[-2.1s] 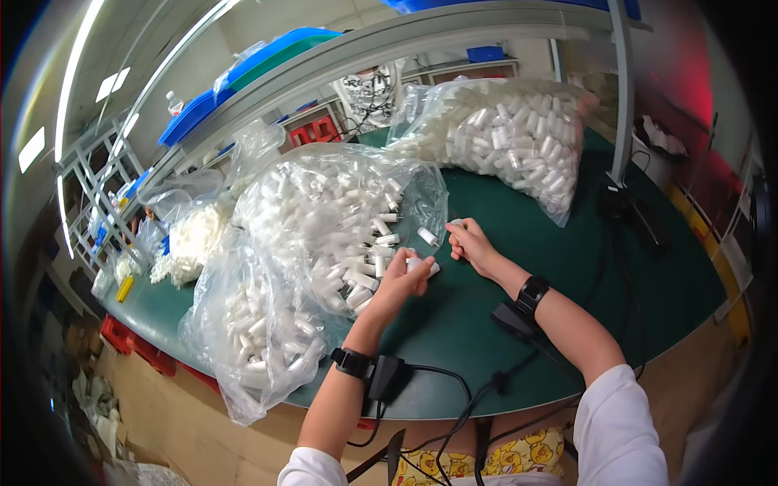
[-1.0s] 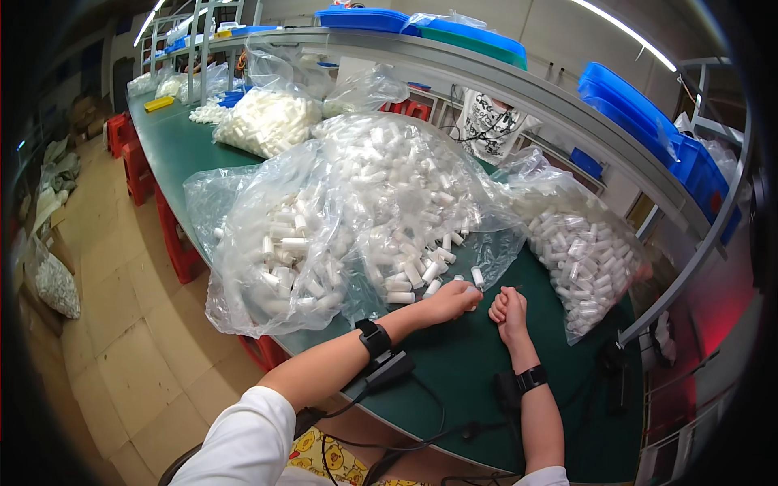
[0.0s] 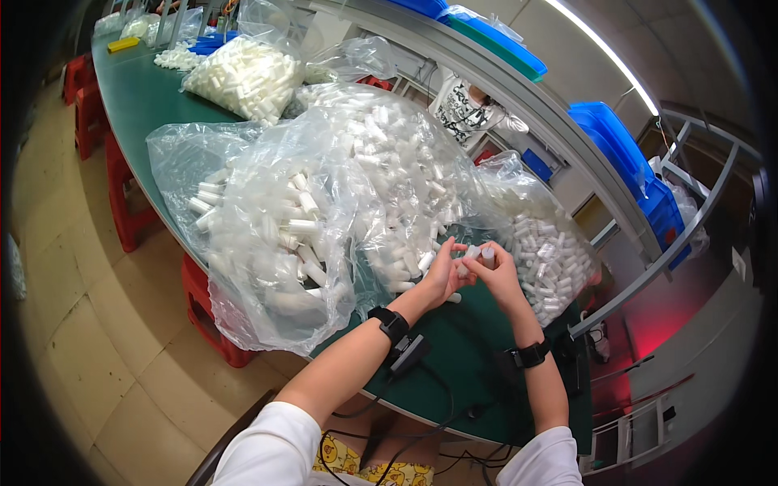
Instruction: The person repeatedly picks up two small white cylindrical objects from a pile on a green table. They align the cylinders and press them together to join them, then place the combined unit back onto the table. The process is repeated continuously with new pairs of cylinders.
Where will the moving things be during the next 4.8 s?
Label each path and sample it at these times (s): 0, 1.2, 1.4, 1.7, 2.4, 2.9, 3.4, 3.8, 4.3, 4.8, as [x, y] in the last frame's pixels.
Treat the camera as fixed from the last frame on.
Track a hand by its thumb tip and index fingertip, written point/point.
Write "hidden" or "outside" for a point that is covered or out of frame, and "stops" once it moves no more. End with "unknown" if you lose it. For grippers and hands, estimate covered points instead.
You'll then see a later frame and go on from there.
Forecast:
white cylinder with thin wires: [469, 258] [449, 264] [459, 262] [461, 264] [451, 278] [481, 307] [503, 343] [496, 311] [479, 307] [478, 308]
white cylinder with thin wires: [487, 258] [472, 255] [471, 266] [471, 282] [471, 292] [498, 323] [523, 341] [516, 321] [496, 323] [491, 335]
left hand: [451, 237]/[466, 249] [471, 246]/[480, 256] [468, 251]/[476, 261] [467, 252]/[474, 264] [464, 254]/[469, 267] [468, 250]/[466, 267] [464, 254]/[464, 271] [465, 252]/[467, 268] stops
right hand: [468, 260]/[474, 256] [461, 237]/[435, 258] [473, 229]/[451, 266] [469, 239]/[465, 285] [489, 240]/[445, 285] [493, 317]/[441, 306] [485, 378]/[482, 347] [470, 331]/[499, 307] [451, 325]/[448, 318] [488, 289]/[462, 329]

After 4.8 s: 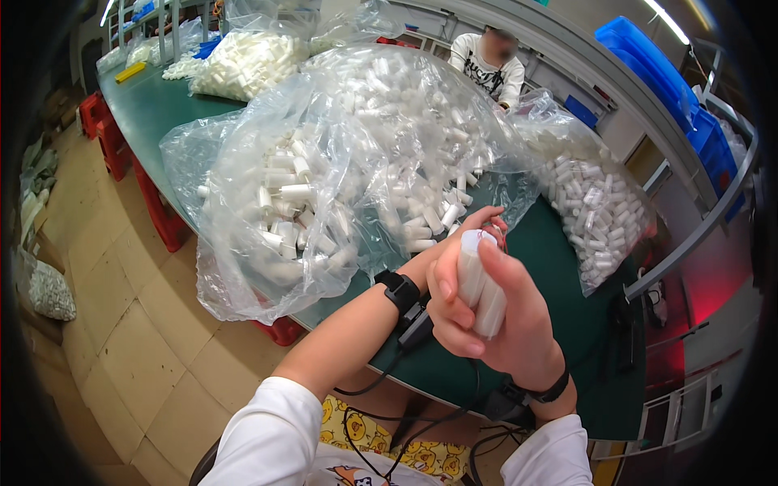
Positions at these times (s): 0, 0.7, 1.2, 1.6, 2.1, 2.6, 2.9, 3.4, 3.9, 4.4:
white cylinder with thin wires: [472, 266] [469, 268] [353, 197] hidden hidden hidden hidden hidden hidden hidden
white cylinder with thin wires: [491, 305] [496, 294] [381, 209] [449, 204] [524, 332] [549, 332] [550, 324] [540, 299] [533, 287] [528, 284]
right hand: [484, 238]/[451, 296] [515, 210]/[446, 289] [371, 150]/[324, 191] [477, 145]/[400, 194] [531, 357]/[482, 317] [497, 372]/[518, 324] [511, 355]/[490, 341] [557, 249]/[527, 314] [542, 237]/[521, 306] [543, 237]/[504, 294]

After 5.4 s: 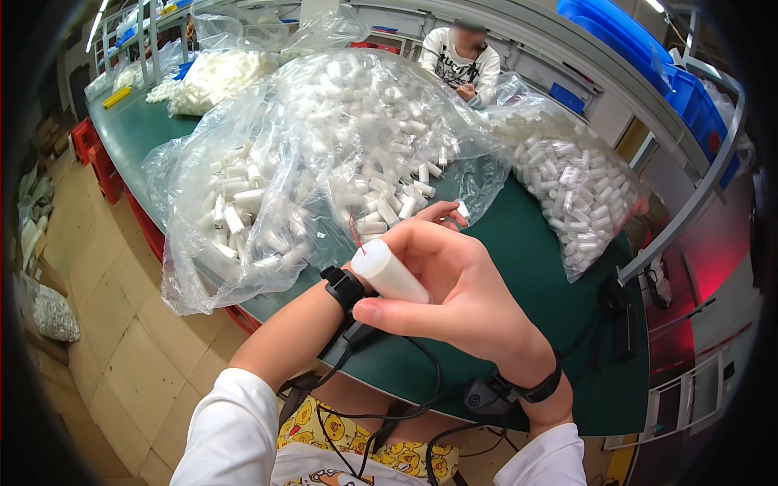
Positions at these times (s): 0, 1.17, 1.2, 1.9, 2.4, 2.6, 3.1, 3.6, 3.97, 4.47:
white cylinder with thin wires: [389, 275] [368, 171] [368, 171] hidden hidden hidden hidden hidden hidden hidden
white cylinder with thin wires: hidden hidden hidden hidden [453, 199] [461, 206] [468, 225] [470, 227] [473, 236] [480, 248]
white cylinder with thin wires: hidden hidden hidden hidden hidden hidden [425, 189] [452, 214] [444, 216] [440, 227]
left hand: [451, 203]/[461, 225] [426, 193]/[427, 191] [417, 189]/[414, 184] [418, 219]/[432, 201] [413, 211]/[419, 195] [416, 209]/[419, 201] [422, 213]/[425, 200] [454, 203]/[457, 196] [447, 197]/[445, 199] [454, 211]/[452, 220]
right hand: [366, 316]/[362, 268] [358, 182]/[369, 158] [378, 179]/[387, 161] [430, 217]/[439, 204] [456, 206]/[456, 169] [454, 210]/[463, 195] [472, 227]/[468, 213] [476, 228]/[467, 218] [476, 232]/[470, 226] [483, 227]/[473, 237]

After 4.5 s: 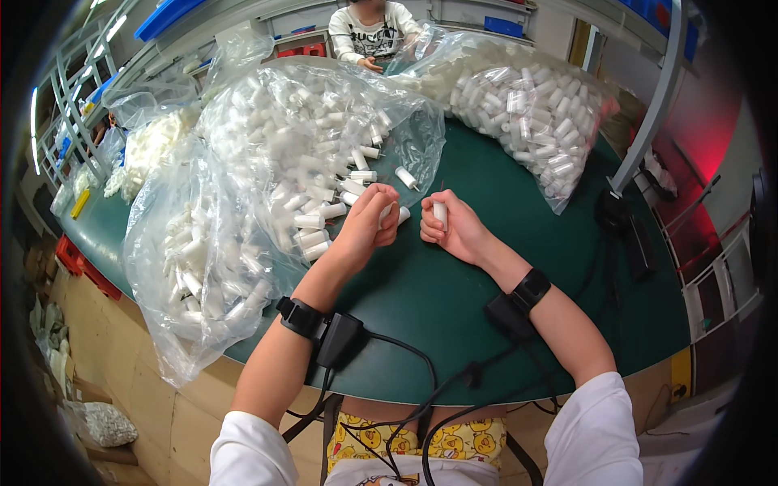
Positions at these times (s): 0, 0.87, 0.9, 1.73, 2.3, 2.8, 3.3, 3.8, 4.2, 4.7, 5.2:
left hand: [392, 191]/[394, 200] [388, 184]/[393, 199] [392, 188]/[394, 202] [395, 190]/[391, 201] [383, 188]/[406, 199] [398, 205]/[401, 211] [379, 179]/[393, 203] [384, 184]/[409, 197] [387, 190]/[409, 202] [396, 205]/[403, 211] [373, 180]/[402, 194]
right hand: [435, 193]/[428, 208] [433, 187]/[425, 207] [433, 188]/[426, 208] [440, 191]/[432, 202] [438, 199]/[422, 209] [431, 201]/[433, 220] [438, 188]/[422, 207] [430, 195]/[406, 199] [445, 189]/[407, 202] [434, 201]/[418, 212] [443, 184]/[418, 204]

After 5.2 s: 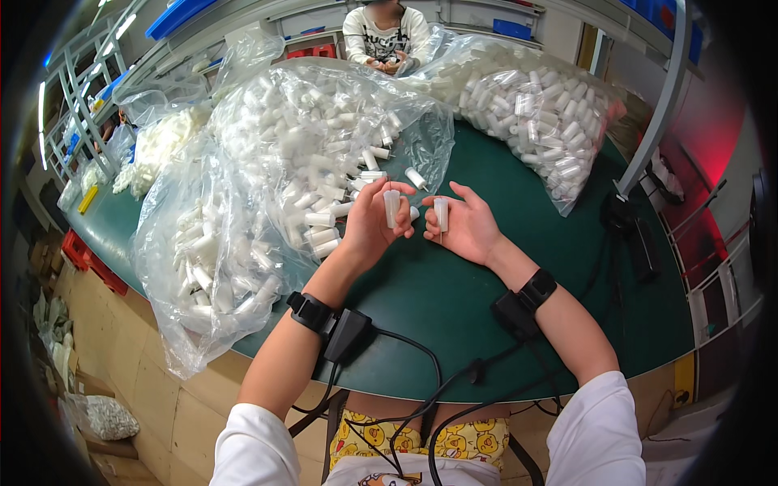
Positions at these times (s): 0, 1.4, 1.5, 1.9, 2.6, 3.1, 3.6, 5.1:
white cylinder with thin wires: [441, 214] [430, 210] [429, 210] [432, 209] [431, 205] [411, 159] hidden hidden
white cylinder with thin wires: [393, 208] [413, 206] [413, 208] [419, 213] [419, 215] [390, 177] hidden hidden
left hand: [385, 179]/[413, 193] [400, 187]/[411, 189] [402, 188]/[409, 190] [406, 190]/[410, 199] [409, 189]/[412, 200] [420, 192]/[412, 183] [429, 192]/[424, 193] [405, 225]/[407, 205]
right hand: [452, 185]/[428, 203] [434, 202]/[417, 200] [433, 203]/[416, 201] [440, 194]/[416, 202] [432, 205]/[417, 205] [407, 170]/[390, 180] [184, 216]/[205, 219] [425, 187]/[431, 172]

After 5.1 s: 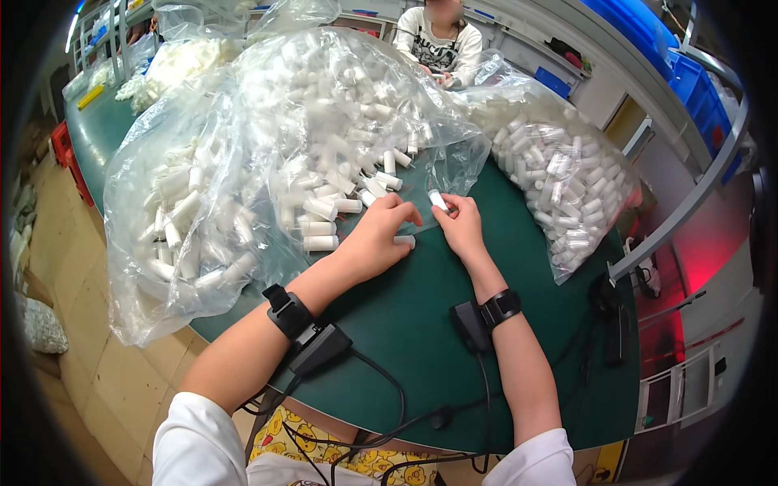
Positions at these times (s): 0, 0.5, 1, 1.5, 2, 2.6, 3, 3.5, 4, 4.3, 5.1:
white cylinder with thin wires: [438, 202] [437, 186] [439, 187] [449, 194] [445, 198] [446, 198] [443, 213] [443, 212] [435, 205] [445, 212] [442, 214]
white cylinder with thin wires: [404, 242] [411, 231] [412, 216] [411, 220] [416, 225] [415, 223] [409, 220] stops
left hand: [406, 243]/[415, 224] [416, 238]/[418, 222] [420, 219]/[415, 206] [420, 219]/[411, 209] [423, 225]/[416, 214] [422, 223]/[415, 213] stops
right hand: [433, 209]/[443, 195] [437, 197]/[442, 183] [440, 194]/[443, 184] [437, 198]/[447, 193] [434, 196]/[437, 197] [438, 194]/[431, 194] [441, 193]/[439, 211] [443, 188]/[438, 210] [450, 183]/[432, 198] [449, 187]/[440, 203] [443, 188]/[434, 203]

